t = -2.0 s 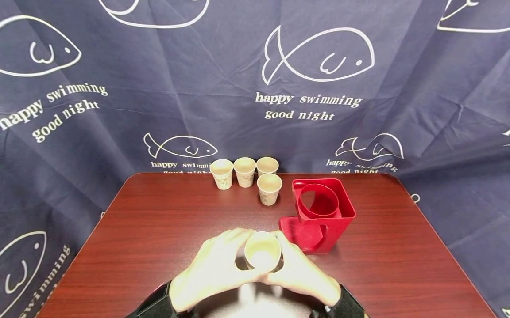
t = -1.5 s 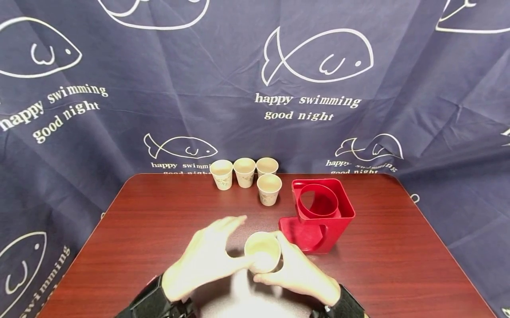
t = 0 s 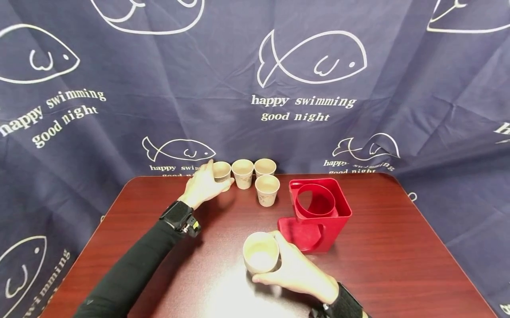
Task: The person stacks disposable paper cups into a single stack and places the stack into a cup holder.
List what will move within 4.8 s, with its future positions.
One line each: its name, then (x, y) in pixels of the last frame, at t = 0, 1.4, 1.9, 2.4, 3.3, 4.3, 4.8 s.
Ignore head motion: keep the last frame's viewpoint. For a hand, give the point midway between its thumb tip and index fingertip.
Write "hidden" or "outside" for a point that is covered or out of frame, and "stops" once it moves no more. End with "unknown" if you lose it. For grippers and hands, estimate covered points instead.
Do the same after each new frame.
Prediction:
white paper cup: (222, 175) (211, 190) (225, 198) (248, 212) (262, 240) (261, 251) (260, 251)
left hand: (218, 169) (209, 192) unknown

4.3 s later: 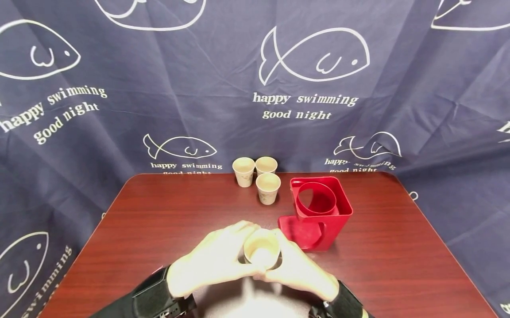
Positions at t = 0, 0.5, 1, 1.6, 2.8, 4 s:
white paper cup: (268, 188) (268, 188) (268, 188) (268, 188) (269, 188) (249, 200)
left hand: (262, 256) (260, 245) (256, 203) (263, 185) (269, 189) (252, 210)

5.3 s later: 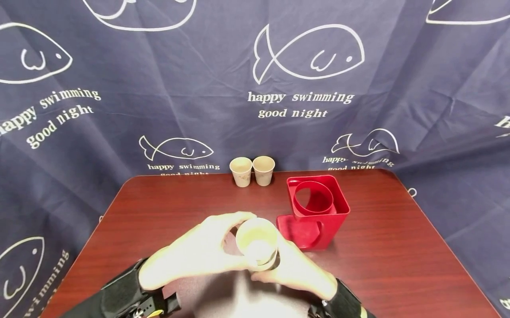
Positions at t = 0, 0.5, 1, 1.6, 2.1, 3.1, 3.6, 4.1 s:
left hand: (257, 248) (256, 252) (256, 255) (253, 241) (243, 200) (224, 159) (229, 164) (239, 163)

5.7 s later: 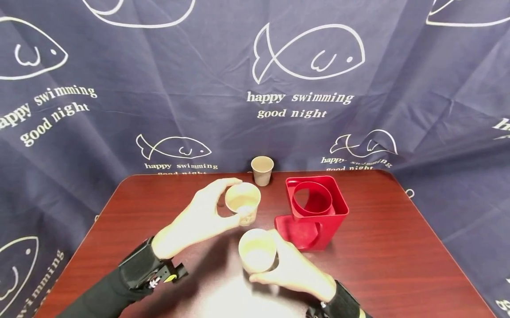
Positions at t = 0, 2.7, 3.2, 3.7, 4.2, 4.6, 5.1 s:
white paper cup: (243, 202) (258, 250) stops
left hand: (246, 207) (260, 233) (264, 191) (255, 168) (259, 167) stops

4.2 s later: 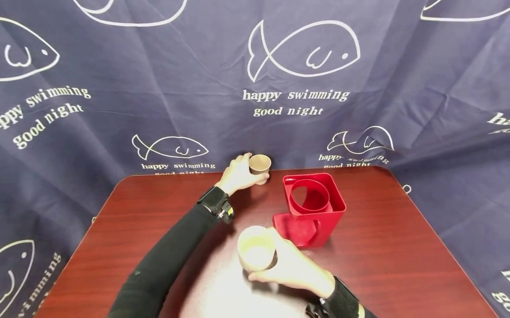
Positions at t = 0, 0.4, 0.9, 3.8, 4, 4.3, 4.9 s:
white paper cup: (260, 169) (260, 169) (261, 172) hidden hidden (256, 247) (255, 248)

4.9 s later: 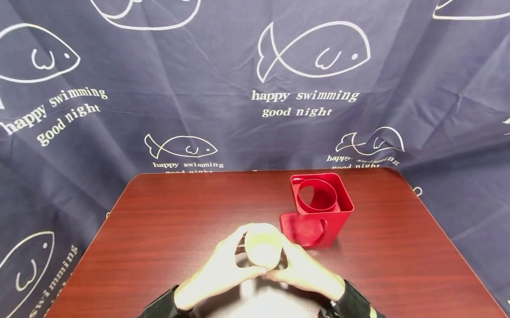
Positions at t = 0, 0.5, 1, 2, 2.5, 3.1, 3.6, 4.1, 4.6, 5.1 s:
white paper cup: (264, 253) (257, 246) (247, 240) (246, 244) (246, 244) (246, 244) (246, 243) (246, 241) (242, 217) (286, 191)
white paper cup: (263, 246) (256, 238) (246, 229) (245, 229) (245, 229) (244, 228) (245, 228) (243, 225) (237, 196) (281, 164)
left hand: (261, 251) (254, 241) (242, 231) (228, 230) (232, 229) (242, 230) (244, 235) (243, 232) (236, 203) (277, 172)
right hand: (258, 256) (251, 250) (244, 241) (268, 268) (314, 212) (341, 190) (342, 193) (347, 203) (345, 200) (353, 201)

